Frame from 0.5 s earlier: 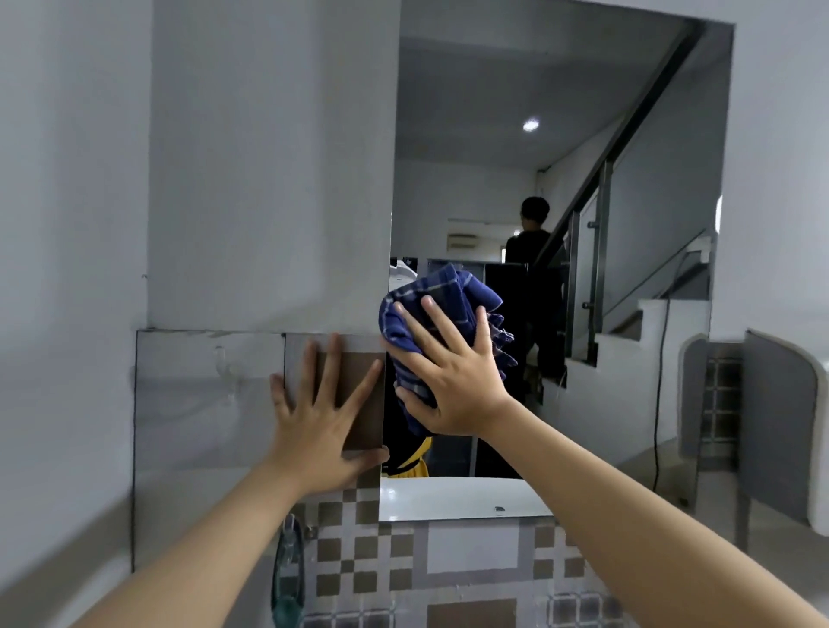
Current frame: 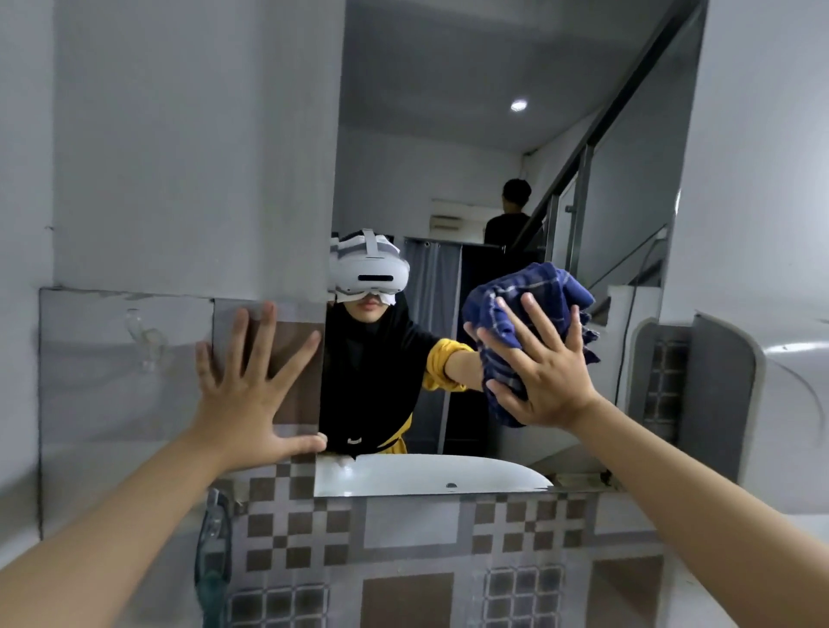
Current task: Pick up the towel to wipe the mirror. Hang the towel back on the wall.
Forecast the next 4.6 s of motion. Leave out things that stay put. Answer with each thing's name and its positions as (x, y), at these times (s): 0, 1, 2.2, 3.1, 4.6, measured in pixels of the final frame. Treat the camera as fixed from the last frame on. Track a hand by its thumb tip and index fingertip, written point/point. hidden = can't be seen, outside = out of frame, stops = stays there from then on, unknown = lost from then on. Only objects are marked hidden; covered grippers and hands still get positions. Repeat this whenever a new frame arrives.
blue plaid towel: (528, 330) (397, 366) (577, 448) (258, 456) (101, 406)
left hand: (331, 447)/(313, 334) (328, 458)/(322, 329) (335, 460)/(322, 329) (196, 398)/(219, 371) (41, 352)/(100, 308)
right hand: (488, 370)/(480, 314) (341, 392)/(344, 351) (532, 453)/(572, 417) (221, 479)/(248, 408) (146, 357)/(142, 303)

